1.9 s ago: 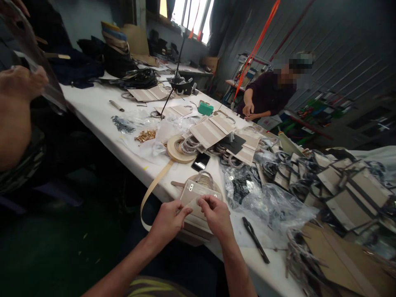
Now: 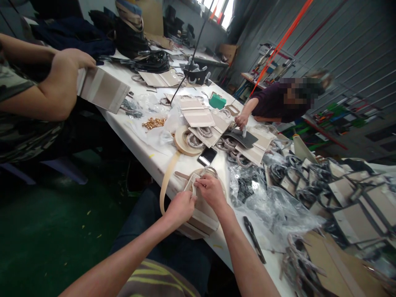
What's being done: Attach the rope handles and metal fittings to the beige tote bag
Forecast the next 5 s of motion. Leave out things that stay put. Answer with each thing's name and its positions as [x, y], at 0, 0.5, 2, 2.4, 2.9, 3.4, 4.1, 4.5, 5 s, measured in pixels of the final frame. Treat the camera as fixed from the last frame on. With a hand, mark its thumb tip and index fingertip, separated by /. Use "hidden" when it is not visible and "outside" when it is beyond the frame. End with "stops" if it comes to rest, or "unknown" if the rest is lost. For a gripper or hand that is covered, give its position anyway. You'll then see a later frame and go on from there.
beige tote bag panel with rope handle: [202, 210] [201, 209] [200, 200] stops
short strip of beige tape: [194, 190] [198, 196] [222, 210] [217, 204] [218, 202] [218, 203] [217, 203] [217, 207] [220, 207]
left hand: [196, 198]/[194, 206] [203, 210]/[198, 220] [222, 214]/[219, 227] [224, 209]/[219, 219] [224, 207]/[218, 224] [221, 211]/[214, 228] [221, 211]/[214, 229] [221, 216]/[216, 229] [224, 217]/[223, 232]
right hand: [196, 182]/[193, 187] [195, 182]/[194, 189] [233, 204]/[230, 208] [225, 193]/[223, 197] [224, 193]/[222, 196] [224, 193]/[222, 197] [223, 192]/[223, 191] [221, 197]/[217, 198] [220, 198]/[218, 204]

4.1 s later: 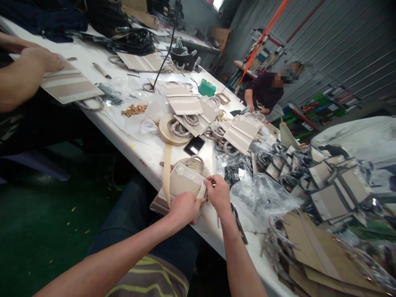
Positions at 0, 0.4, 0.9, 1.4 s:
short strip of beige tape: [201, 191] [201, 195] [203, 195] [177, 194]
left hand: [204, 199]/[196, 217] [204, 204]/[199, 216] [207, 205]/[205, 219] [174, 201]/[169, 215]
right hand: [207, 181]/[207, 180] [206, 186]/[201, 187] [204, 187]/[203, 192] [199, 194]/[199, 184]

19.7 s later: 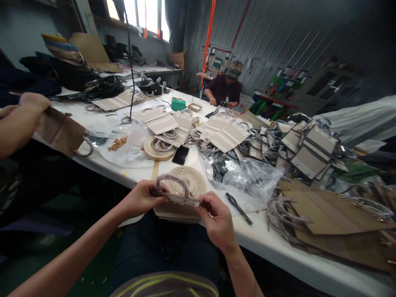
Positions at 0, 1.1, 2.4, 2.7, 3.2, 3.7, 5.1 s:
beige tote bag panel with rope handle: [178, 208] [174, 221] [180, 225] [182, 225] [184, 224] [185, 218] [183, 201]
left hand: [170, 201]/[170, 198] [155, 201]/[160, 198] [161, 207]/[171, 207] [168, 207]/[175, 207] [172, 206]/[175, 209] [177, 198]/[176, 197] [175, 180]/[175, 178]
right hand: [197, 206]/[195, 204] [196, 205]/[196, 200] [210, 236]/[201, 225] [204, 223]/[205, 229] [207, 222]/[202, 220] [204, 203]/[201, 201] [193, 180]/[194, 170]

